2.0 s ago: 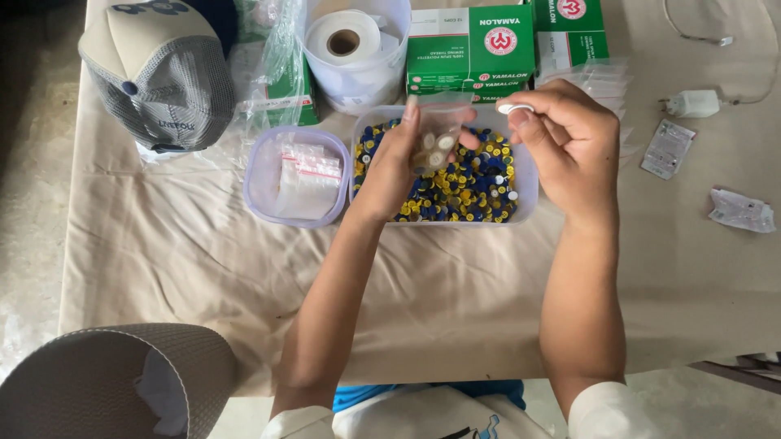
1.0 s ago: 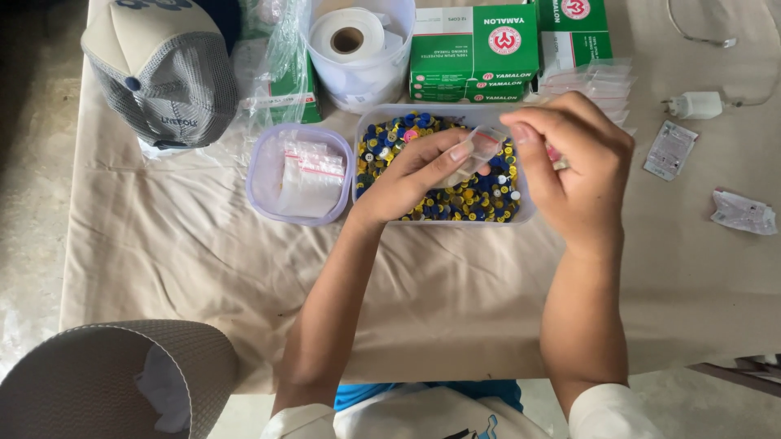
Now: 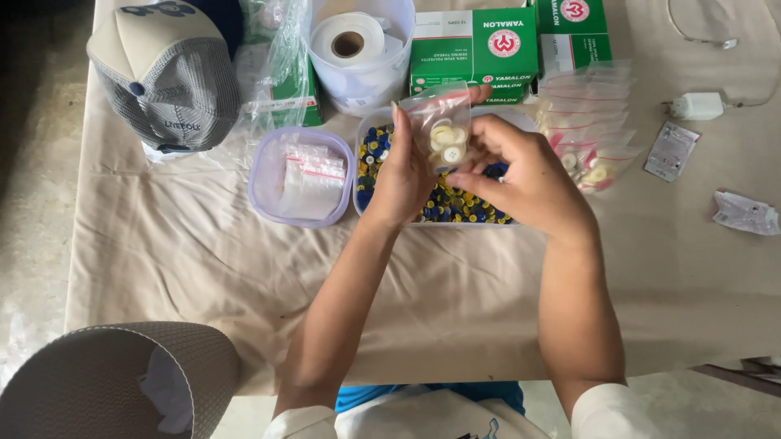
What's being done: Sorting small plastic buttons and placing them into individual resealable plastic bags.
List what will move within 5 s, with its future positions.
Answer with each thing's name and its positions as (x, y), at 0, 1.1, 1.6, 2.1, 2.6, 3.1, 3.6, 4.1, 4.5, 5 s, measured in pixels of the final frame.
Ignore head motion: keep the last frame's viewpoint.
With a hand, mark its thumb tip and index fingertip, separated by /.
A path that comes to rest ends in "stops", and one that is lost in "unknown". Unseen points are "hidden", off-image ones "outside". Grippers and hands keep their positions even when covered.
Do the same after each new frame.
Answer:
clear zip bag of cream buttons: (442, 129) (483, 118) (445, 111) (360, 96) (345, 103) (359, 111) (368, 105) (383, 104) (395, 113) (401, 111)
left hand: (405, 101)/(467, 93) (483, 157)/(478, 141) (449, 123)/(446, 117) (360, 89)/(357, 68) (357, 89)/(364, 58) (367, 90)/(388, 67) (383, 95)/(397, 75) (383, 95)/(402, 71) (392, 100)/(415, 75) (399, 103)/(423, 81)
right hand: (452, 173)/(452, 138) (482, 138)/(486, 140) (456, 157)/(462, 136) (425, 167)/(449, 165) (434, 168)/(422, 150) (466, 170)/(469, 158) (434, 170)/(426, 144) (450, 150)/(432, 128) (497, 145)/(482, 140) (461, 184)/(468, 183)

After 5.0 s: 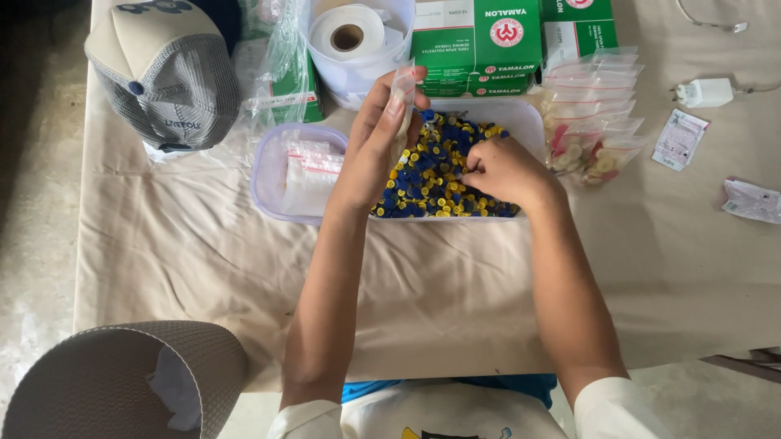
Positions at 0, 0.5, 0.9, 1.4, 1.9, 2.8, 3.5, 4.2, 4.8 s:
clear zip bag of cream buttons: (402, 105) (417, 106) (438, 117) (446, 124) (456, 148) (420, 131) (377, 83) (372, 80) (404, 88)
small yellow button: hidden (477, 162) (485, 151) (477, 139) (500, 123) hidden hidden hidden hidden
left hand: (399, 96)/(424, 74) (431, 113)/(428, 90) (460, 138)/(449, 102) (466, 143)/(457, 112) (485, 181)/(477, 132) (388, 98)/(457, 89) (408, 103)/(388, 99) (404, 103)/(381, 105) (431, 115)/(408, 108)
right hand: (464, 178)/(471, 176) (475, 165)/(481, 161) (481, 164)/(491, 158) (486, 139)/(482, 146) (491, 122)/(485, 118) (441, 173)/(436, 127) (414, 178)/(410, 128) (466, 170)/(456, 151) (456, 163)/(451, 158)

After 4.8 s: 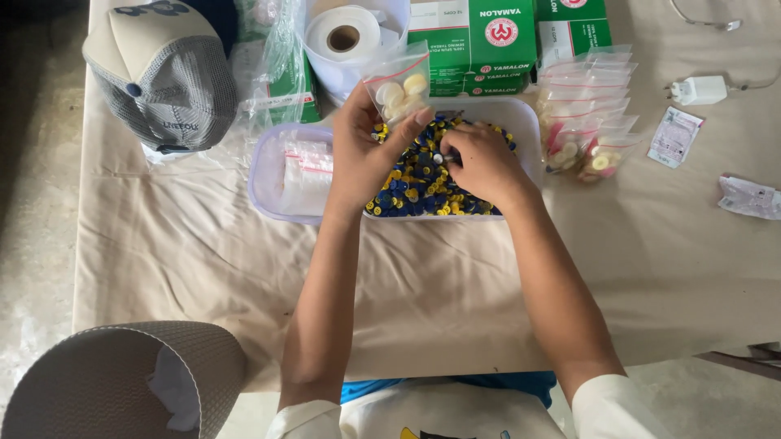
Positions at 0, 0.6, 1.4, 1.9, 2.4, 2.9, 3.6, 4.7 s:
clear zip bag of cream buttons: (400, 87) (398, 87) (404, 89) (420, 98) (441, 121) (465, 130) (431, 115) (423, 122)
light blue button: hidden hidden (438, 158) (457, 139) (481, 113) (472, 134) (424, 127) (418, 123)
left hand: (427, 112)/(404, 106) (424, 112)/(409, 102) (427, 113)/(410, 104) (439, 123)/(424, 111) (453, 141)/(437, 128) (474, 160)/(462, 141) (460, 134)/(449, 112) (407, 104)/(442, 74)
right hand: (454, 161)/(448, 156) (467, 139)/(478, 136) (436, 188)/(433, 161) (457, 146)/(454, 145) (489, 108)/(484, 104) (496, 115)/(492, 101) (447, 142)/(455, 142) (495, 111)/(508, 109)

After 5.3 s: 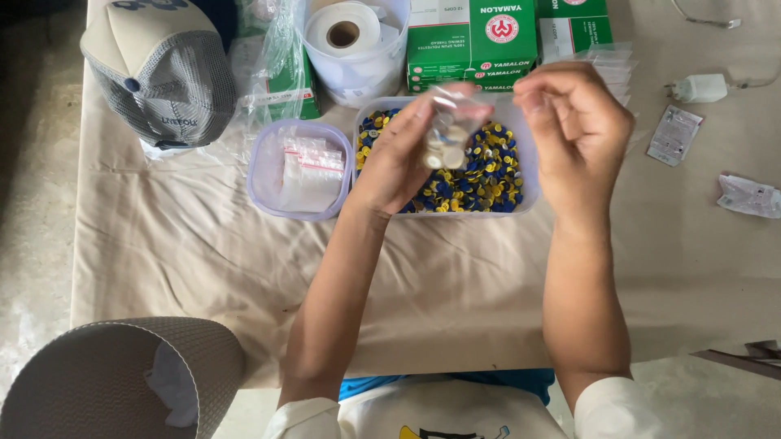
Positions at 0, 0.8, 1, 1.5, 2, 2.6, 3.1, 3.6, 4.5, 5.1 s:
clear zip bag of cream buttons: (449, 129) (474, 124) (563, 126) (575, 160) stops
empty clear zip bag: hidden hidden hidden hidden hidden hidden hidden (320, 164) (412, 106) (446, 134)
light blue button: (442, 138) (466, 124) (555, 129) (564, 161) (570, 163) (565, 160) hidden hidden hidden (568, 162)
left hand: (430, 105)/(470, 89) (486, 143)/(467, 107) (469, 126)/(468, 102) (454, 116)/(455, 105) (450, 113)/(452, 105) (326, 104)/(318, 106) (319, 176)/(316, 146) (310, 149)/(318, 142) (386, 105)/(395, 103) (446, 174)/(447, 168)
right hand: (530, 91)/(522, 88) (472, 155)/(477, 134) (550, 151)/(560, 108) (576, 175)/(591, 155) (572, 178)/(613, 170) (570, 172)/(575, 159) (553, 169)/(554, 166) (552, 170)/(552, 168) (499, 156)/(497, 153) (454, 168)/(453, 153)

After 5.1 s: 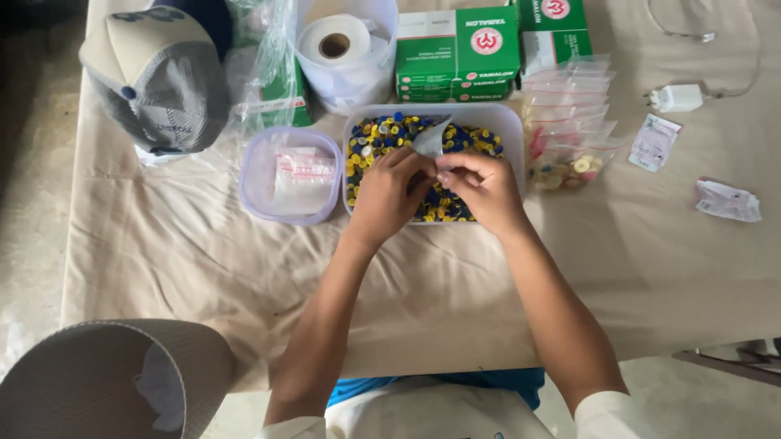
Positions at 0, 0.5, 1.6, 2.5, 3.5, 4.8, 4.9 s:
empty clear zip bag: (431, 141) (439, 155) (452, 155) (433, 171) (442, 146) (445, 153) (438, 156)
left hand: (431, 180)/(432, 174) (431, 168)/(424, 165) (459, 190)/(445, 144) (453, 185)/(435, 155) (441, 170)/(429, 131) (440, 166)/(439, 142) (420, 155)/(427, 146)
right hand: (440, 174)/(438, 159) (446, 164)/(446, 157) (467, 159)/(461, 152) (456, 159)/(461, 155) (456, 157)/(458, 150) (467, 142)/(472, 143) (461, 146)/(464, 144)

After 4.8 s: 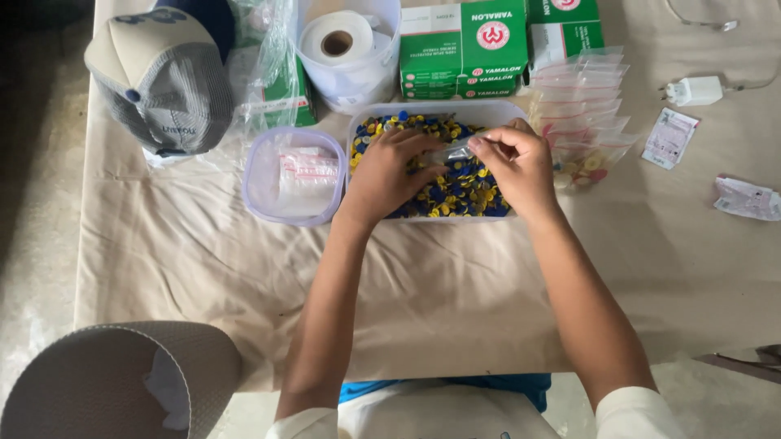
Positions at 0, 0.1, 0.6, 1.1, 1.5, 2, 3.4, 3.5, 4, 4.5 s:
empty clear zip bag: (451, 152) (444, 156) (443, 153) (441, 163) (443, 171) (440, 181) (454, 147) (451, 150) (446, 152) (425, 164)
left hand: (447, 166)/(445, 142) (426, 154)/(433, 146) (416, 146)/(416, 137) (448, 183)/(443, 134) (453, 192)/(451, 144) (440, 180)/(441, 170) (443, 180)/(425, 129) (434, 173)/(424, 131) (447, 176)/(419, 110) (435, 175)/(428, 128)
right hand: (475, 141)/(480, 142) (469, 145)/(472, 143) (467, 157)/(467, 164) (447, 176)/(442, 174) (436, 187)/(433, 187) (439, 199)/(446, 197) (491, 158)/(474, 152) (482, 166)/(468, 158) (479, 163)/(468, 152) (444, 183)/(425, 155)

